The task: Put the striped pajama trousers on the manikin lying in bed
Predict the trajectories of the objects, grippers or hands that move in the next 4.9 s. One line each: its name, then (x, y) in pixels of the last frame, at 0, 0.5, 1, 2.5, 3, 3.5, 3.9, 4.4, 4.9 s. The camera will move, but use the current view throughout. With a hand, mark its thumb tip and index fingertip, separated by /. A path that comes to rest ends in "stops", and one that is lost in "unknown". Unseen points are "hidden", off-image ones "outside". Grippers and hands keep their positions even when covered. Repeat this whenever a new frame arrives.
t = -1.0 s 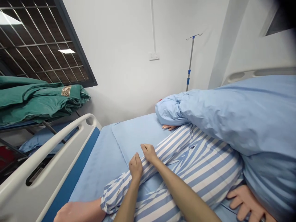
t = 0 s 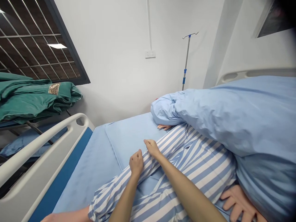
left hand: (140, 151)/(141, 160) (143, 145)/(146, 153) (143, 148)/(143, 156) (154, 140)/(156, 146) (152, 140)/(151, 146) (106, 175)/(103, 186) (105, 177)/(103, 187) (104, 171)/(107, 179) (110, 175)/(114, 181)
right hand: (145, 141)/(148, 148) (148, 140)/(150, 148) (150, 136)/(153, 143) (156, 133)/(156, 140) (157, 133)/(159, 140) (156, 134)/(158, 141) (120, 158)/(124, 166) (108, 170)/(110, 180) (113, 167)/(116, 176)

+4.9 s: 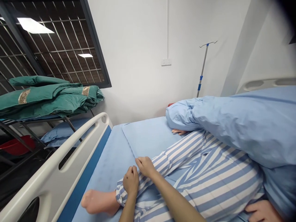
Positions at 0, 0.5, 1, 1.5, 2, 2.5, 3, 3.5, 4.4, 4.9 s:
left hand: (134, 167)/(136, 174) (138, 161)/(140, 168) (141, 165)/(141, 172) (145, 160)/(145, 168) (146, 159)/(144, 166) (155, 153)/(157, 161) (156, 153)/(157, 160) (162, 149)/(165, 156) (147, 179)/(146, 189) unknown
right hand: (137, 160)/(139, 169) (142, 157)/(144, 166) (145, 155)/(147, 163) (147, 153)/(150, 160) (155, 148)/(158, 155) (156, 147)/(158, 154) (163, 144)/(165, 151) (164, 143)/(167, 150) (176, 142)/(180, 147) (143, 194)/(148, 201)

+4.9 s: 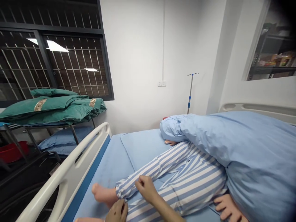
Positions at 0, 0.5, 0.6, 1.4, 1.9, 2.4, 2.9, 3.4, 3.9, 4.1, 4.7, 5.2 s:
right hand: (139, 182)/(143, 187) (136, 193)/(132, 196) (137, 193)/(134, 195) (146, 188)/(144, 190) (149, 185)/(149, 188) (161, 184)/(160, 186) (166, 181)/(165, 183) (173, 179)/(173, 183) (181, 175)/(180, 177) (186, 174)/(185, 176) (188, 171)/(186, 172) (195, 169)/(192, 171)

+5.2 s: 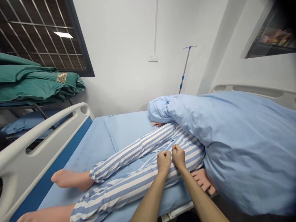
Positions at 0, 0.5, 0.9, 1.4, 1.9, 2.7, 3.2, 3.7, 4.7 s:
left hand: (168, 153)/(167, 159) (169, 156)/(171, 161) (138, 162)/(137, 169) (103, 182)/(102, 189) (97, 184)/(100, 184) (101, 184)/(104, 188) (106, 178)/(109, 188) (111, 176)/(110, 188) (127, 167)/(125, 178)
right hand: (176, 149)/(173, 151) (178, 147)/(176, 148) (178, 148)/(176, 149) (174, 150)/(172, 152) (97, 185)/(93, 191) (109, 181)/(106, 185) (116, 177)/(112, 180) (127, 173)/(123, 175) (138, 168)/(136, 170)

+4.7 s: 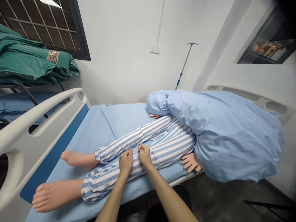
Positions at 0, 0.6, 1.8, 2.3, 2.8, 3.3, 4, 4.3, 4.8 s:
left hand: (132, 149)/(130, 158) (140, 148)/(139, 156) (151, 147)/(148, 154) (159, 140)/(160, 146) (159, 142)/(161, 148) (171, 138)/(169, 144) (169, 139)/(168, 147) (162, 144)/(160, 150) (114, 161)/(113, 166)
right hand: (141, 151)/(139, 152) (149, 148)/(147, 149) (162, 142)/(159, 144) (162, 141)/(161, 143) (170, 137)/(168, 139) (170, 138)/(168, 140) (177, 134)/(175, 136) (176, 135)/(174, 137) (174, 135)/(173, 137)

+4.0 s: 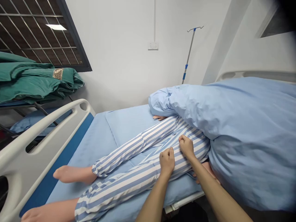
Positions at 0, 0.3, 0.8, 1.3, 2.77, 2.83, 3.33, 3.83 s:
left hand: (171, 147)/(171, 157) (163, 154)/(161, 162) (109, 176)/(108, 183) (105, 180)/(107, 185) (102, 184)/(104, 186) (103, 185)/(106, 186) (102, 182)/(105, 181) (99, 183)/(102, 182)
right hand: (183, 140)/(181, 142) (182, 141)/(180, 143) (180, 141)/(178, 143) (126, 172)/(123, 175) (116, 181)/(113, 185) (116, 180)/(113, 185) (92, 176)/(89, 175) (80, 188)/(83, 175)

